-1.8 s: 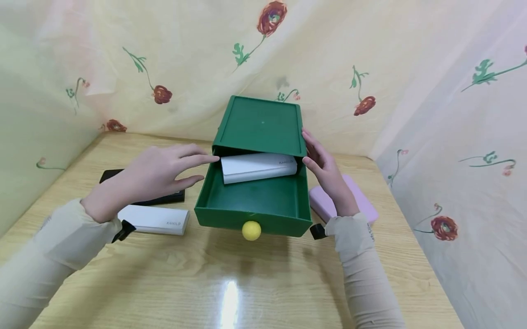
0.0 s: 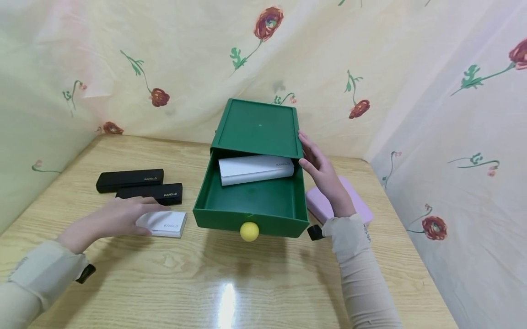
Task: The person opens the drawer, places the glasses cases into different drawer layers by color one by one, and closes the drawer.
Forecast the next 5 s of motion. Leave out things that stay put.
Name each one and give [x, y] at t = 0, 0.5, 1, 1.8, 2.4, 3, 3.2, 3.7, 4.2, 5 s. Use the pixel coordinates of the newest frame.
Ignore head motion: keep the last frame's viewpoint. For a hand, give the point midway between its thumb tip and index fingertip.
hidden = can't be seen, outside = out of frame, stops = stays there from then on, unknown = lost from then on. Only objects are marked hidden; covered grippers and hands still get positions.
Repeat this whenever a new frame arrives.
white glasses case: [155, 223] [155, 223] [155, 223] [154, 216] [148, 203] [149, 182] [152, 172] [185, 161] [223, 166] [259, 179]
left hand: [169, 224] [169, 226] [169, 226] [167, 218] [160, 206] [163, 183] [166, 174] [199, 161] [237, 166] [280, 181]

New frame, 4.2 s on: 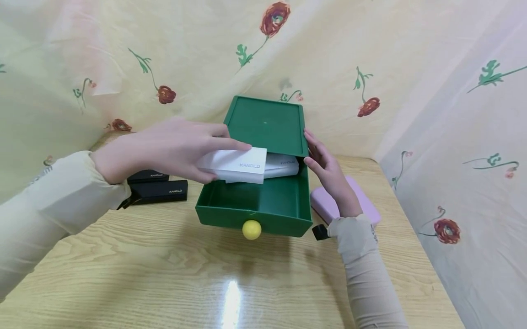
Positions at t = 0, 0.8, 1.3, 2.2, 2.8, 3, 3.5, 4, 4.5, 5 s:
white glasses case: [225, 164] [262, 178] [261, 190] [262, 194] [261, 190] stops
left hand: [240, 165] [283, 180] [284, 191] [283, 196] [284, 191] [284, 192] [283, 193] [276, 187] [259, 174] [238, 164]

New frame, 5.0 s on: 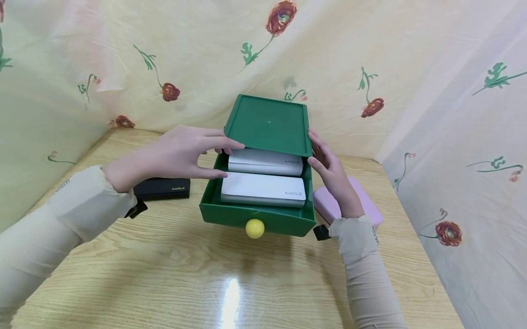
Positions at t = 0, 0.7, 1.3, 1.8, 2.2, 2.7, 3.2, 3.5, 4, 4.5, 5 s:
green drawer with yellow knob: [257, 216] [257, 216] [257, 216] [257, 216] [257, 216] [257, 216] [257, 217] [258, 216] [256, 212] [260, 205] [262, 198]
left hand: [243, 163] [242, 192] [245, 207] [242, 225] [249, 235] [254, 241] [262, 242] [262, 239] [262, 233] [266, 226] [268, 218]

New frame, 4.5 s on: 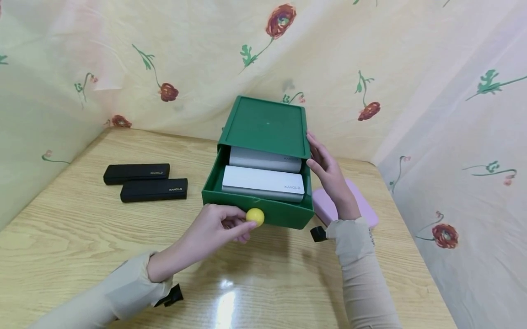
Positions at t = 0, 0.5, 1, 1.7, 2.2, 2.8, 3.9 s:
green drawer with yellow knob: [258, 207] [260, 200] [261, 190] [263, 177] [264, 170] [264, 164] [264, 163]
left hand: [263, 228] [266, 220] [267, 209] [270, 192] [272, 184] [273, 175] [273, 174]

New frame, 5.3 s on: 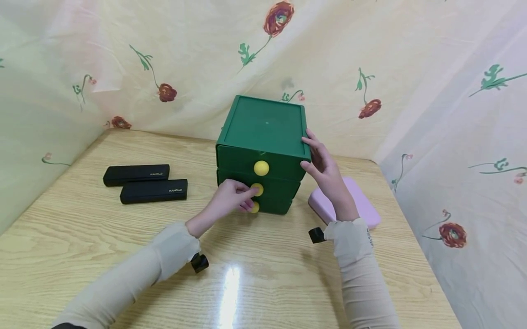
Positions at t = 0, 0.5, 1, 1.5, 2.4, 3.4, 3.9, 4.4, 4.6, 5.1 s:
green drawer with yellow knob: [259, 186] [257, 186] [256, 189] [255, 195] [253, 208] [252, 215] [253, 214] [254, 218] [254, 221] [251, 229]
left hand: [266, 196] [267, 197] [267, 200] [266, 207] [263, 222] [262, 231] [263, 227] [263, 232] [263, 237] [261, 244]

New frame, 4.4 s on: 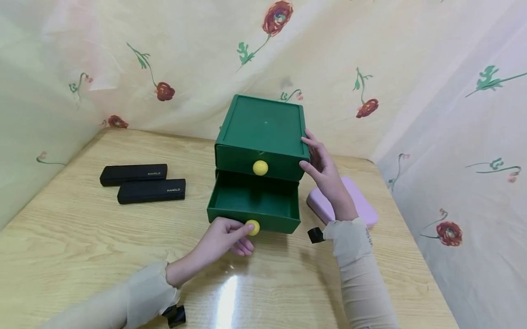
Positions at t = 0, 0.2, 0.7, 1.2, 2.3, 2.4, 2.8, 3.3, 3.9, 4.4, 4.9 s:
green drawer with yellow knob: [254, 218] [254, 221] [251, 228] [249, 232] [249, 243] stops
left hand: [263, 232] [263, 236] [261, 243] [259, 248] [257, 259] [256, 259] [240, 252] [213, 241] [197, 219] [183, 193] [181, 182]

